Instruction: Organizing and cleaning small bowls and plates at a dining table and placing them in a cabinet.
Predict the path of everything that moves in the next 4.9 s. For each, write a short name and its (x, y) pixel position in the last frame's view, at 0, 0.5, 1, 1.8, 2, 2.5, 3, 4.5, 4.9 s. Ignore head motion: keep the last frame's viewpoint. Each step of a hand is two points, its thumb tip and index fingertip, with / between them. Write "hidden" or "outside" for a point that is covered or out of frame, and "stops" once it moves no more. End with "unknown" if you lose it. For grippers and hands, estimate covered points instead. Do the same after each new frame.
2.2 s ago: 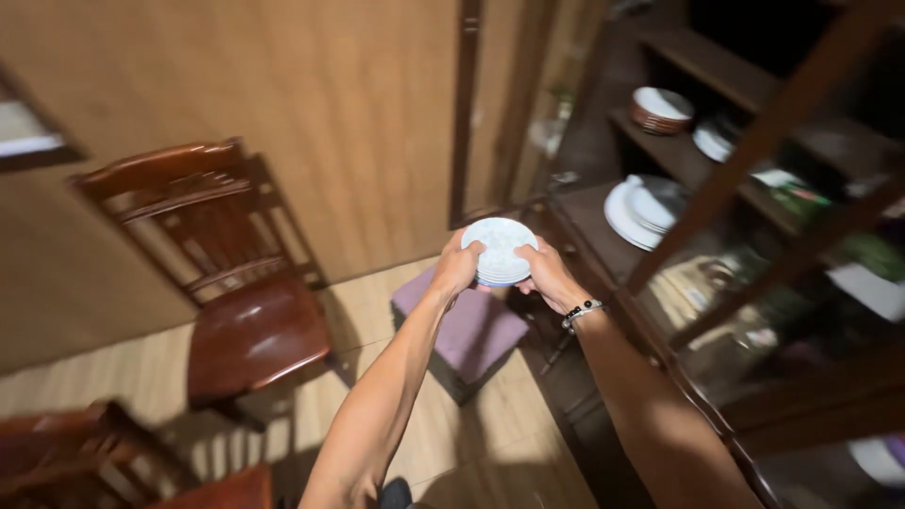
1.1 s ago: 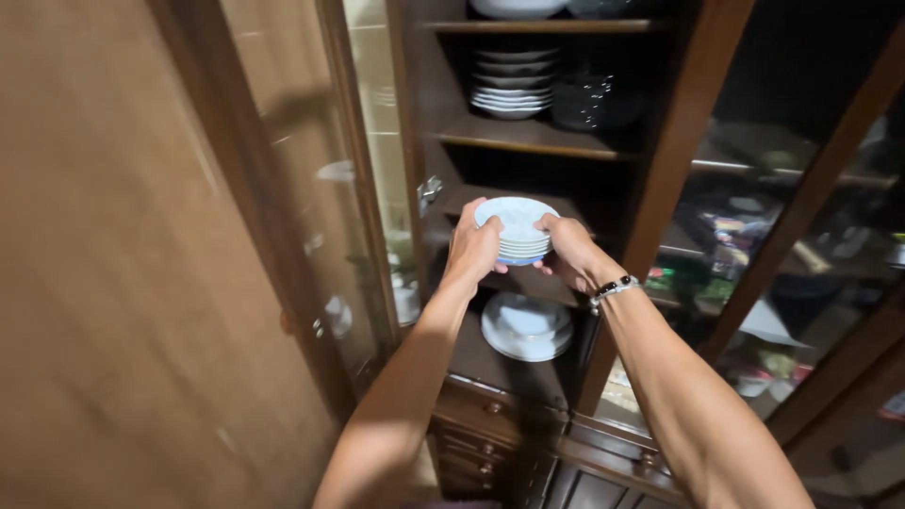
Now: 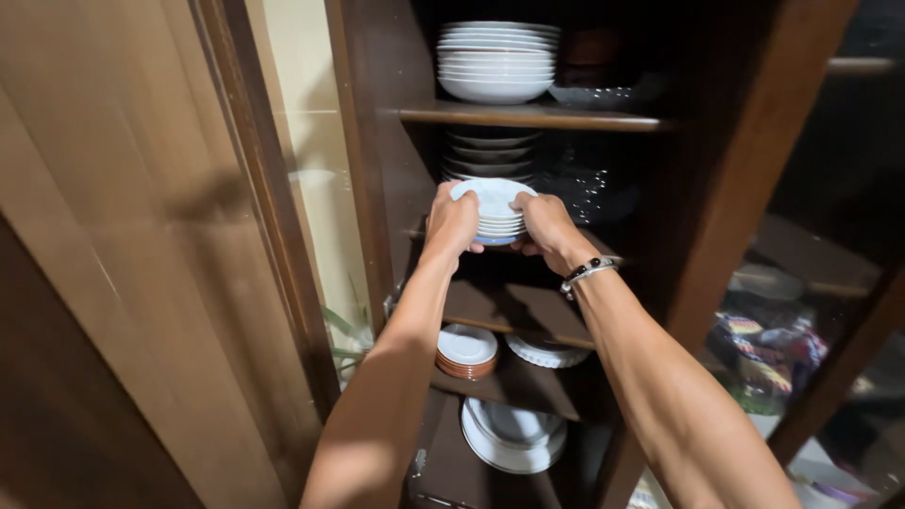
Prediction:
stack of small white saucers: (493, 211) (490, 218) (483, 215) (490, 213) (486, 209) (472, 187) (470, 181) (466, 167) (466, 167)
left hand: (469, 194)/(466, 185) (474, 196)/(463, 193) (462, 199)/(459, 190) (469, 193)/(463, 182) (478, 191)/(455, 186) (482, 205)/(440, 168) (474, 205)/(463, 168) (484, 226)/(477, 205) (477, 225)/(459, 184)
right hand: (515, 201)/(506, 216) (513, 205)/(516, 228) (508, 205)/(511, 210) (517, 189)/(528, 185) (495, 229)/(527, 186) (483, 208)/(522, 161) (492, 204)/(513, 163) (508, 218)/(503, 192) (500, 243)/(505, 196)

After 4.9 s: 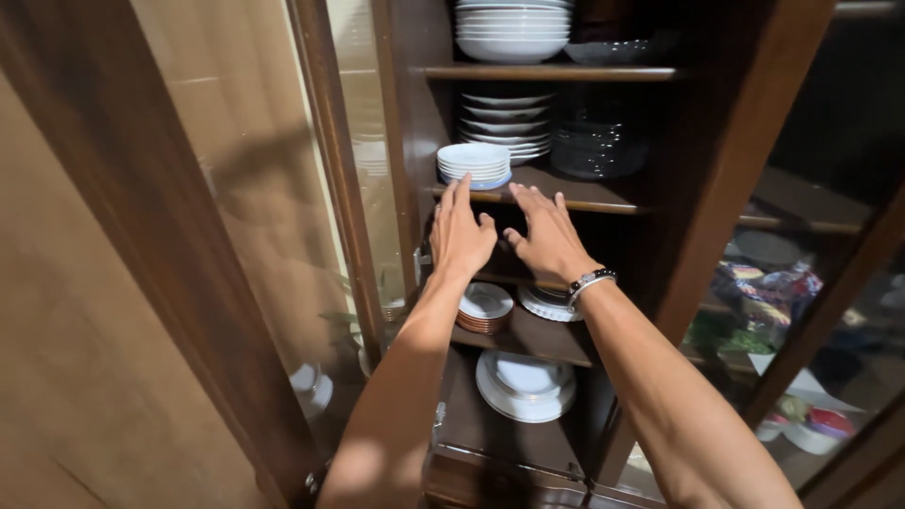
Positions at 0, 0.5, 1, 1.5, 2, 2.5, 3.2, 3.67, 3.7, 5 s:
left hand: (484, 216)/(464, 173) (483, 236)/(476, 209) (389, 305)/(380, 280) (221, 440)/(202, 411) unknown
right hand: (509, 235)/(514, 184) (485, 245)/(486, 210) (394, 315)/(384, 275) (236, 451)/(201, 406) outside unknown

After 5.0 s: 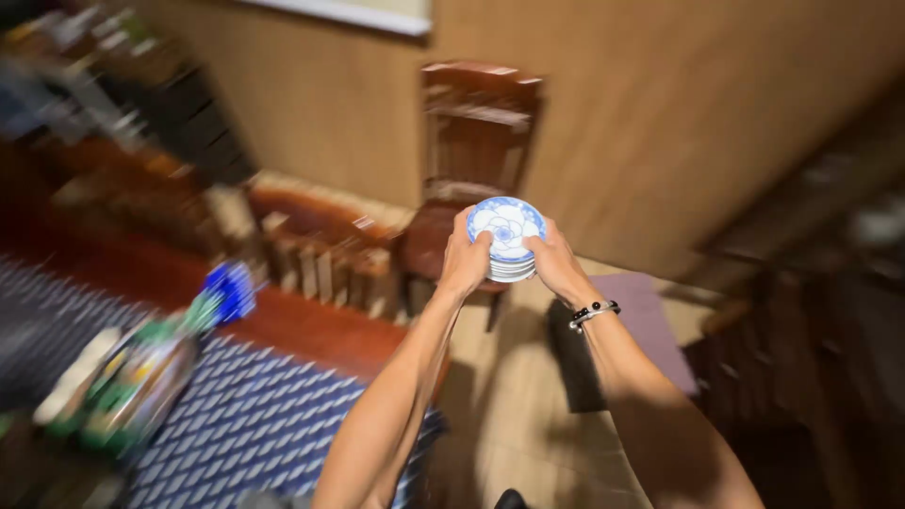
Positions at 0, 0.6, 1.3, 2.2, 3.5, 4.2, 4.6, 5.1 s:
stack of blue floral saucers: (506, 238) (829, 182) outside outside outside outside outside outside
left hand: (486, 233)/(476, 208) (811, 146)/(824, 114) outside outside outside outside outside outside
right hand: (525, 236)/(524, 220) (881, 172)/(878, 155) outside outside outside outside outside outside

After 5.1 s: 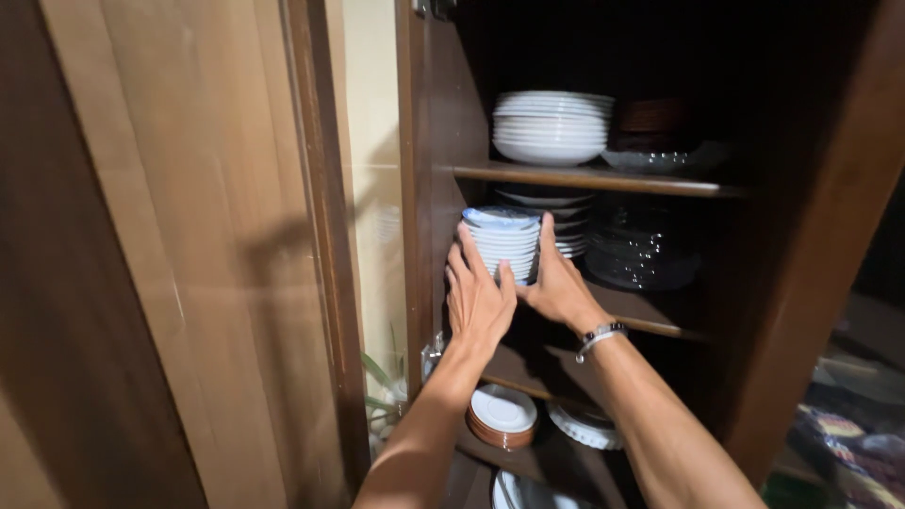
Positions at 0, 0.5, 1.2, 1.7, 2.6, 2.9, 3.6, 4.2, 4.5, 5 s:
stack of blue floral saucers: (502, 232) (498, 241) (482, 251) (478, 246) (481, 242) (481, 243) (475, 264) (494, 250) stops
left hand: (507, 263)/(458, 225) (507, 274)/(466, 226) (498, 287)/(460, 235) (499, 284)/(453, 229) (499, 277)/(457, 225) (496, 280)/(452, 227) (489, 302)/(450, 247) (457, 308)/(436, 262) (465, 312)/(446, 277) (485, 334)/(469, 295)
right hand: (507, 282)/(557, 210) (505, 290)/(546, 216) (494, 295)/(530, 228) (480, 296)/(531, 223) (495, 292)/(526, 217) (492, 294)/(524, 218) (487, 319)/(509, 239) (497, 313)/(529, 245) (504, 311)/(536, 251) (514, 323)/(530, 277)

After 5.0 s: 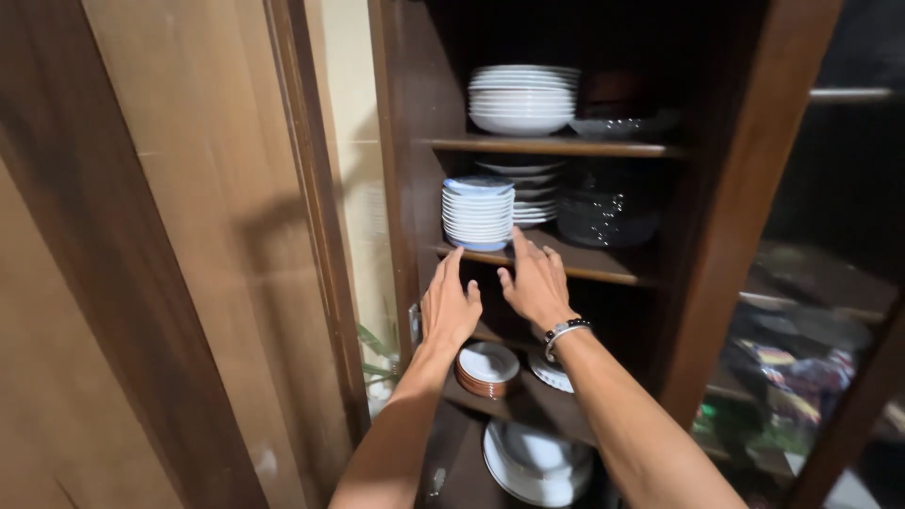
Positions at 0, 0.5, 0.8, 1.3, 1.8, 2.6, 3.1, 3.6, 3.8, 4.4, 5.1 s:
stack of small white saucers: (478, 230) (478, 230) (468, 219) (471, 218) (463, 225) (468, 220) (445, 227) stops
stack of blue floral saucers: (478, 198) (478, 198) (465, 191) (468, 188) (460, 196) (466, 192) (444, 199) stops
stack of dark glass plates: (608, 213) (608, 213) (608, 213) (608, 213) (608, 213) (608, 213) (608, 213) (544, 215) (539, 229) (542, 227) (563, 215)
left hand: (473, 281)/(457, 246) (475, 243)/(447, 216) (469, 237)/(435, 213) (480, 236)/(449, 208) (480, 236)/(439, 211) (480, 236)/(452, 209) (521, 232)/(511, 209) (518, 243)/(513, 235) (518, 246)/(504, 226) (531, 254)/(509, 228) (551, 241)/(525, 219)
right hand: (502, 271)/(518, 227) (498, 255)/(524, 224) (477, 246)/(527, 207) (481, 241)/(511, 225) (481, 246)/(510, 229) (483, 243)/(513, 218) (538, 239)/(553, 239) (541, 254)/(594, 217) (534, 265)/(570, 244) (537, 264)/(585, 237) (546, 246)/(619, 213)

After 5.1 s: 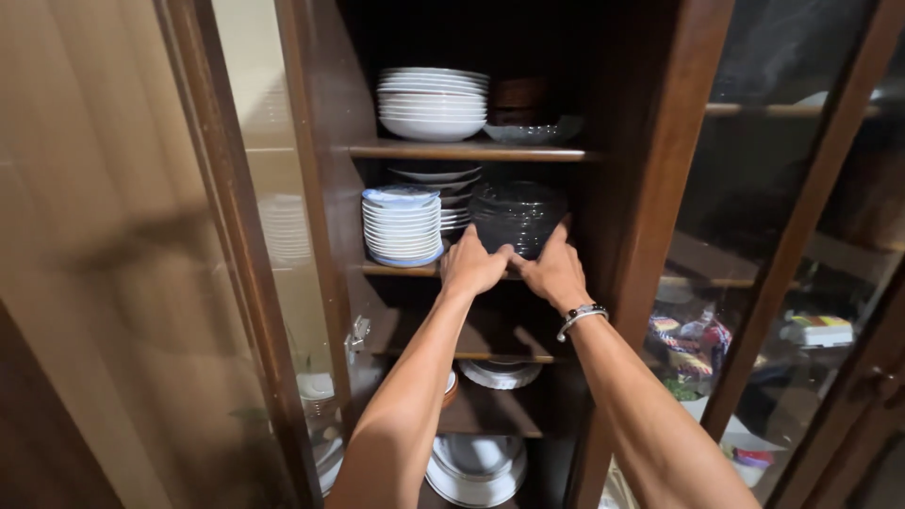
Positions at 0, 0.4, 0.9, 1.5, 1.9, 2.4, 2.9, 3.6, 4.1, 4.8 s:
left hand: (510, 249)/(473, 226) (486, 249)/(448, 226) (480, 250)/(438, 224) (485, 248)/(475, 232) (490, 248)/(466, 222) (492, 248)/(479, 220) (488, 247)/(446, 214) (484, 253)/(465, 240) (454, 252)/(448, 239) (413, 244)/(358, 224)
right hand: (505, 255)/(574, 214) (505, 261)/(565, 236) (494, 262)/(551, 240) (503, 254)/(560, 228) (504, 254)/(556, 239) (517, 249)/(561, 238) (520, 253)/(555, 242) (509, 254)/(555, 238) (488, 278)/(505, 240) (424, 273)/(437, 220)

